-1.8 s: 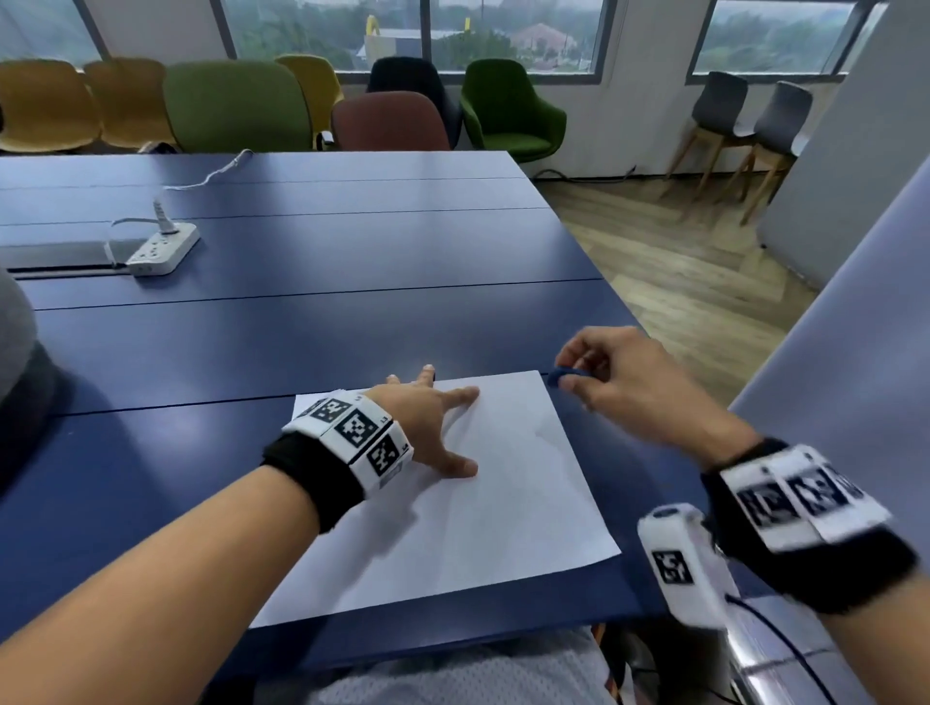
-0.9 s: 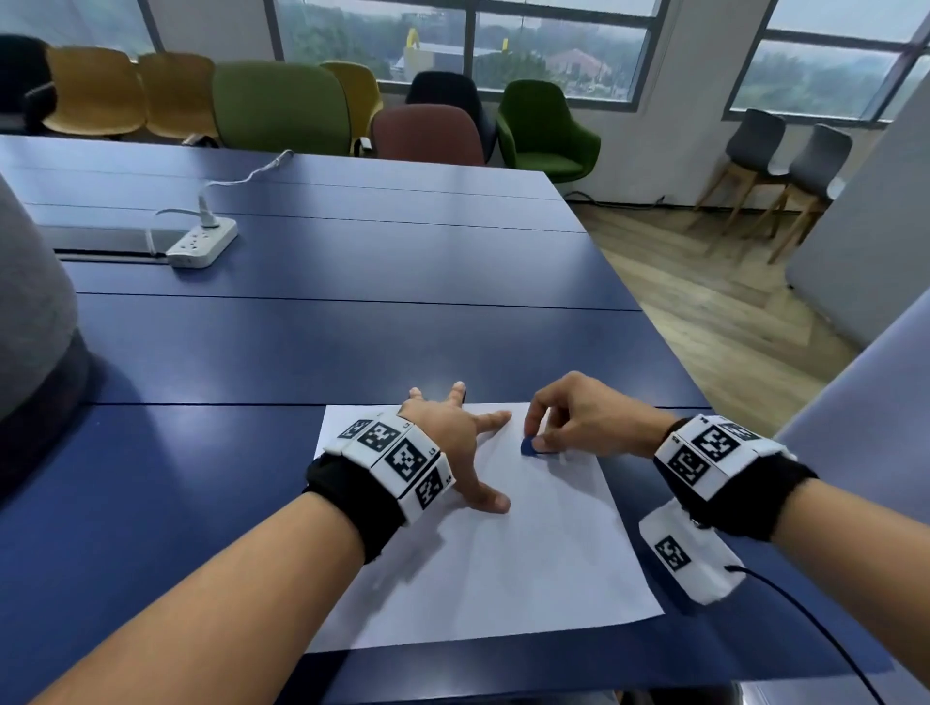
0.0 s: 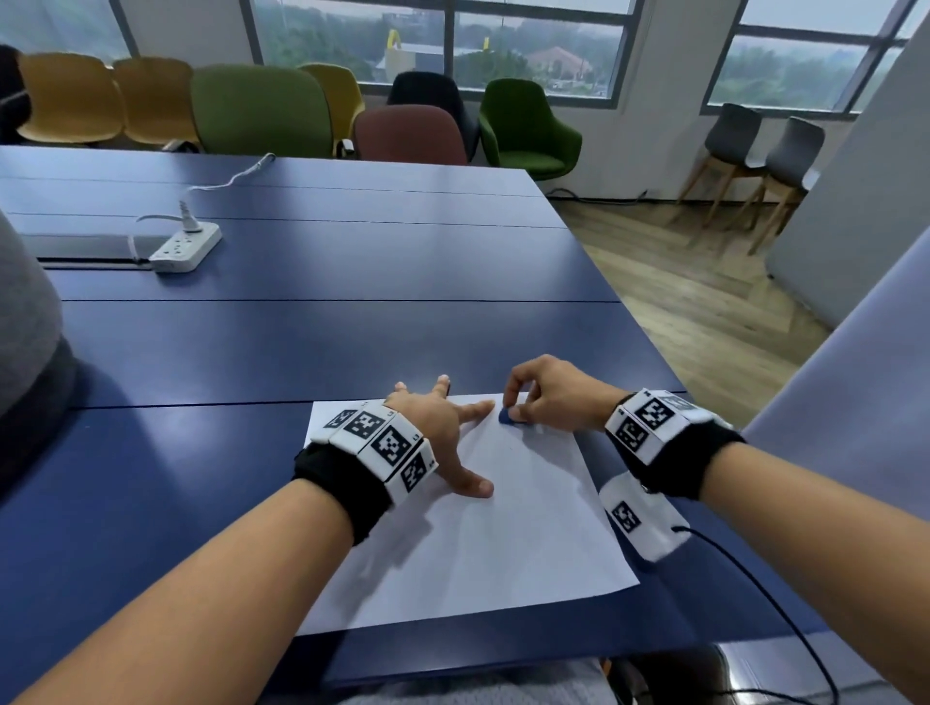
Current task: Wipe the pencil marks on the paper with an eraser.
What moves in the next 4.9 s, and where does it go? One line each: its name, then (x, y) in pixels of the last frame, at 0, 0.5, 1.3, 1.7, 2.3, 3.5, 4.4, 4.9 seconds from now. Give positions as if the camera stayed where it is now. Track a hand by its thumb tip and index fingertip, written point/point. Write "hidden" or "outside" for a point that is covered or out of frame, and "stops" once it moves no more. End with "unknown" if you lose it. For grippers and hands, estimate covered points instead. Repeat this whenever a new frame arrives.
small blue eraser: (509, 416) (511, 455) (524, 450) (530, 454) (526, 448) (523, 478) (527, 532) (533, 449)
right hand: (504, 416)/(507, 410) (513, 453)/(511, 450) (528, 444)/(521, 443) (533, 447)/(528, 445) (528, 444)/(526, 442) (532, 472)/(528, 474) (533, 522)/(526, 521) (534, 439)/(534, 439)

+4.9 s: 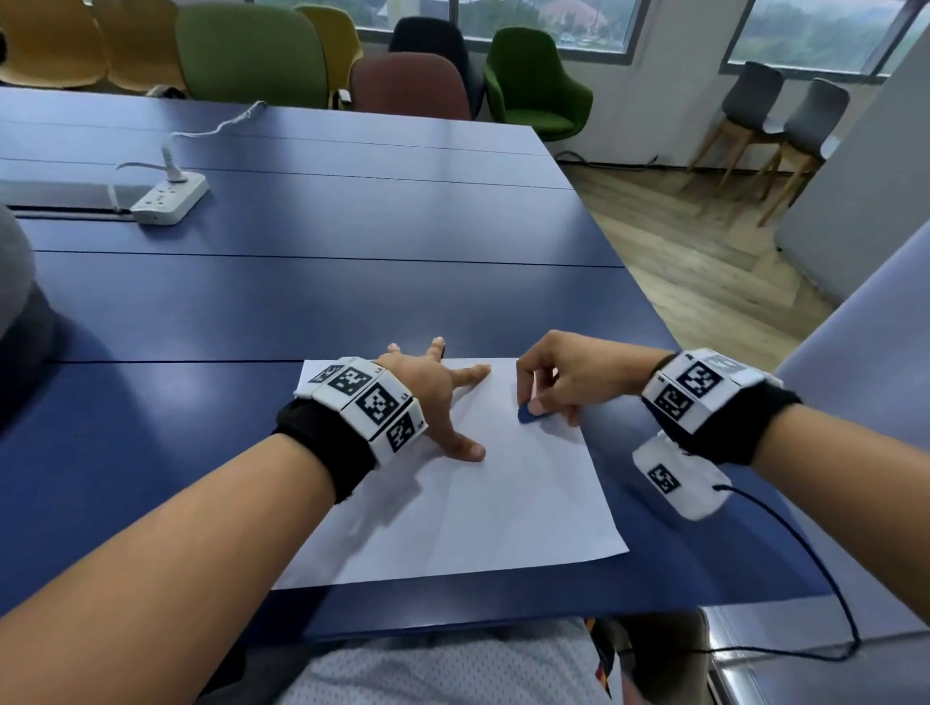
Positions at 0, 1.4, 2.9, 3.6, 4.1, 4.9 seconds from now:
small blue eraser: (527, 414) (547, 406) (532, 429) (523, 439) (538, 433) (549, 458)
left hand: (485, 460)/(487, 362) (486, 463)/(490, 363) (483, 466)/(520, 365) stops
right hand: (529, 404)/(529, 404) (546, 398)/(542, 397) (532, 425)/(531, 420) (517, 433)/(527, 431) (537, 434)/(541, 431) (550, 452)/(547, 451)

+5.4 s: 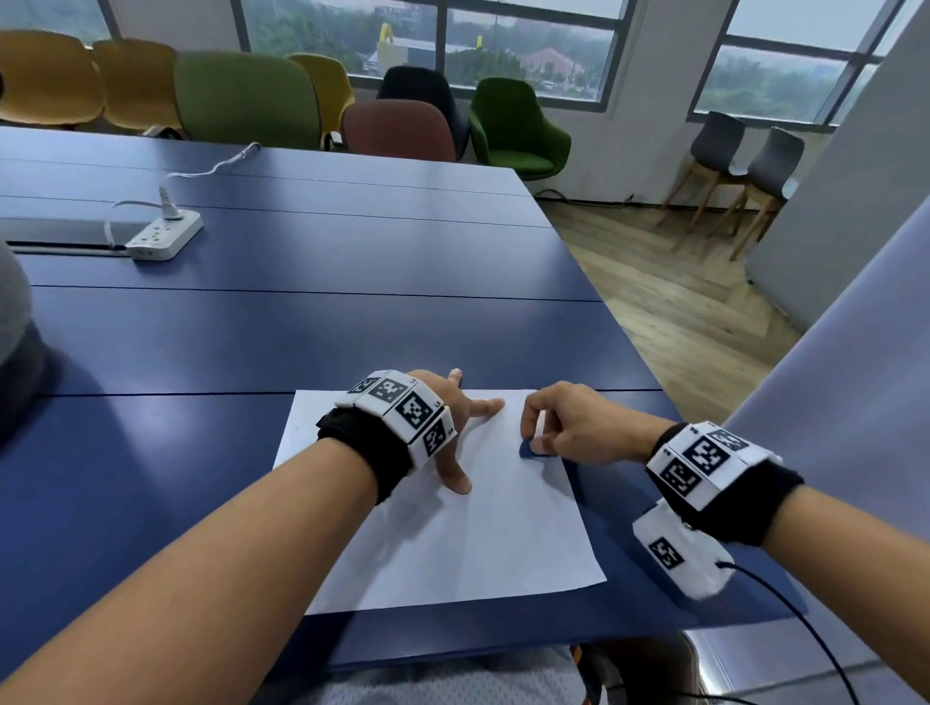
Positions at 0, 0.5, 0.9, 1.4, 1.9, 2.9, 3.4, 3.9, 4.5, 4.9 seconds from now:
small blue eraser: (530, 449) (532, 501) (531, 511) (537, 483) (508, 520) (481, 504) (503, 430) (536, 506) (514, 411) (512, 412)
right hand: (531, 445)/(529, 445) (535, 498)/(535, 494) (535, 505)/(537, 500) (541, 481)/(541, 477) (519, 511)/(512, 505) (489, 501)/(484, 491) (510, 427)/(506, 425) (543, 504)/(535, 504) (513, 408)/(514, 405) (507, 409)/(511, 405)

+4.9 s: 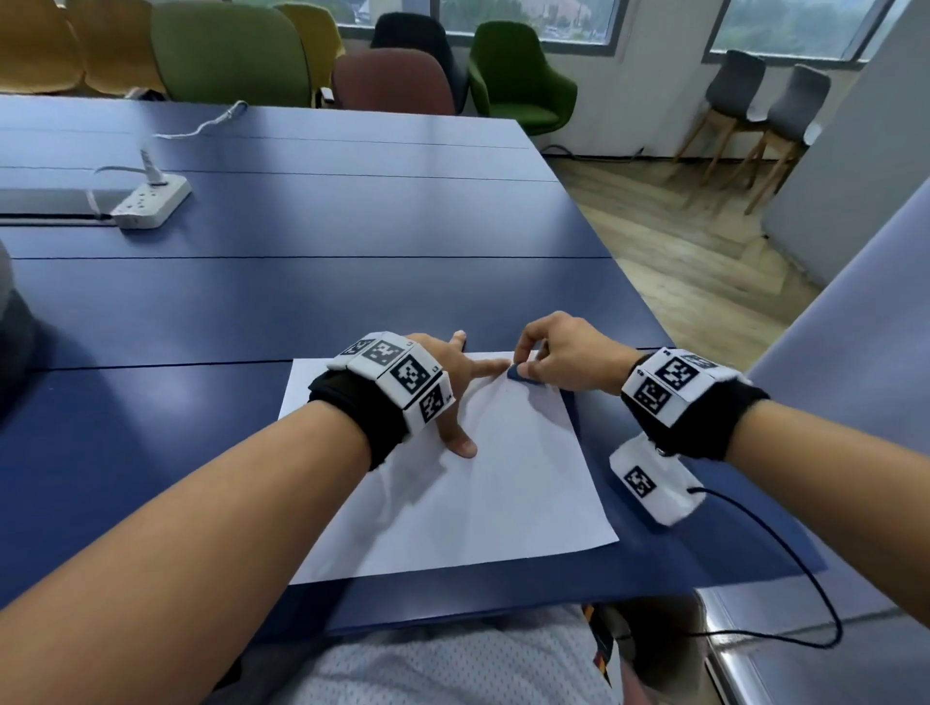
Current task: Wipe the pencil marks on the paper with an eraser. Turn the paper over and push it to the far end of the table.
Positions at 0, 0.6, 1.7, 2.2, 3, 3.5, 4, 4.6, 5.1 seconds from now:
white sheet of paper: (430, 456) (430, 456) (430, 456) (430, 456) (430, 456) (430, 456) (430, 456) (428, 454) (409, 419)
small blue eraser: (519, 374) (480, 422) (478, 418) (458, 471) (504, 430) (525, 349) (569, 352) hidden hidden
left hand: (473, 460)/(514, 355) (468, 461)/(497, 378) (431, 472)/(492, 373) (431, 472)/(492, 364) (432, 467)/(494, 361) (436, 469)/(495, 362) (434, 470)/(495, 361) (419, 430)/(471, 327) (269, 344)/(248, 363)
right hand: (513, 370)/(517, 367) (486, 418)/(480, 408) (486, 415)/(471, 413) (467, 468)/(469, 458) (515, 429)/(511, 428) (548, 349)/(536, 347) (590, 350)/(582, 356) (527, 370)/(525, 356) (523, 359)/(526, 341)

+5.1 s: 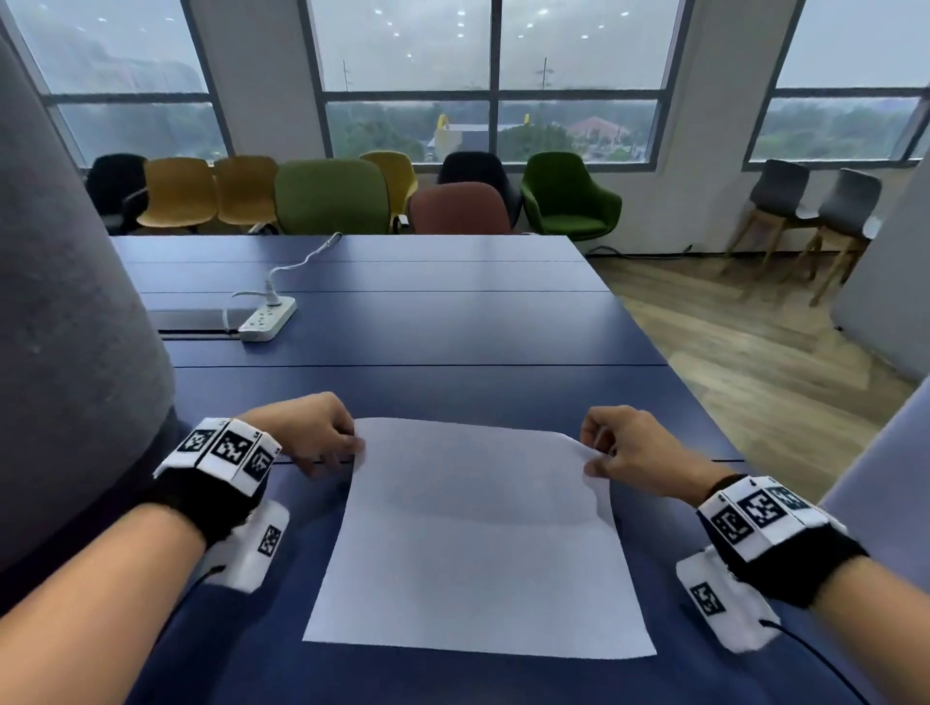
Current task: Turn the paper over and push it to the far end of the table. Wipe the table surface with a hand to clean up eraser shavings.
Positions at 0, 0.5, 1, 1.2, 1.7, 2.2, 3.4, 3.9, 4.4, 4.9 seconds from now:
white sheet of paper: (480, 526) (484, 494) (459, 403) (457, 408) (450, 354) (471, 388) (485, 395) stops
small blue eraser: hidden (651, 474) (651, 474) (651, 474) (651, 474) (576, 387) (560, 404) stops
left hand: (359, 449)/(341, 465) (327, 414)/(321, 422) (313, 363)/(313, 366) (310, 357)/(306, 362) (328, 270)/(321, 271) (387, 339)/(389, 335) (483, 582)/(465, 506) (534, 547)/(507, 479) (562, 592)/(512, 506) (543, 598)/(447, 525)
right hand: (587, 470)/(589, 453) (607, 407)/(601, 368) (591, 382)/(590, 343) (593, 376)/(589, 336) (626, 439)/(642, 424) (589, 399)/(590, 398) (585, 583)/(592, 575) (620, 591)/(629, 581) (642, 589)/(637, 582) (636, 592)/(628, 593)

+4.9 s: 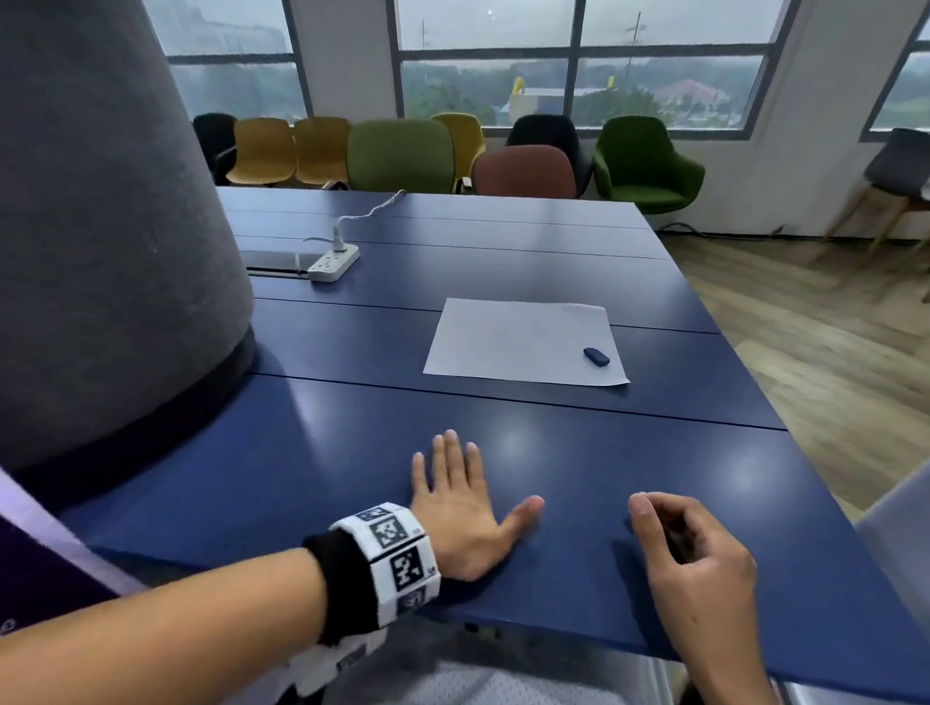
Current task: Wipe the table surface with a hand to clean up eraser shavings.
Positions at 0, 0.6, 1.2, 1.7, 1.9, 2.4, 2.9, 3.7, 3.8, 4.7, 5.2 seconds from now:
left hand: (551, 506)/(474, 446) (505, 501)/(441, 441) (546, 379)/(503, 381) (497, 404)/(456, 384) (502, 422)/(455, 392) (493, 433)/(453, 401) (671, 520)/(630, 458) (558, 435)/(524, 403) (549, 438)/(517, 404) (741, 539)/(717, 481) (680, 429)/(648, 397)
right hand: (638, 510)/(632, 513) (655, 500)/(645, 511) (364, 603)/(414, 523) (457, 564)/(508, 542) (554, 547)/(585, 495) (588, 570)/(620, 523) (579, 594)/(614, 559) (538, 587)/(577, 558) (572, 570)/(601, 524) (650, 620)/(684, 589) (716, 548)/(735, 491)

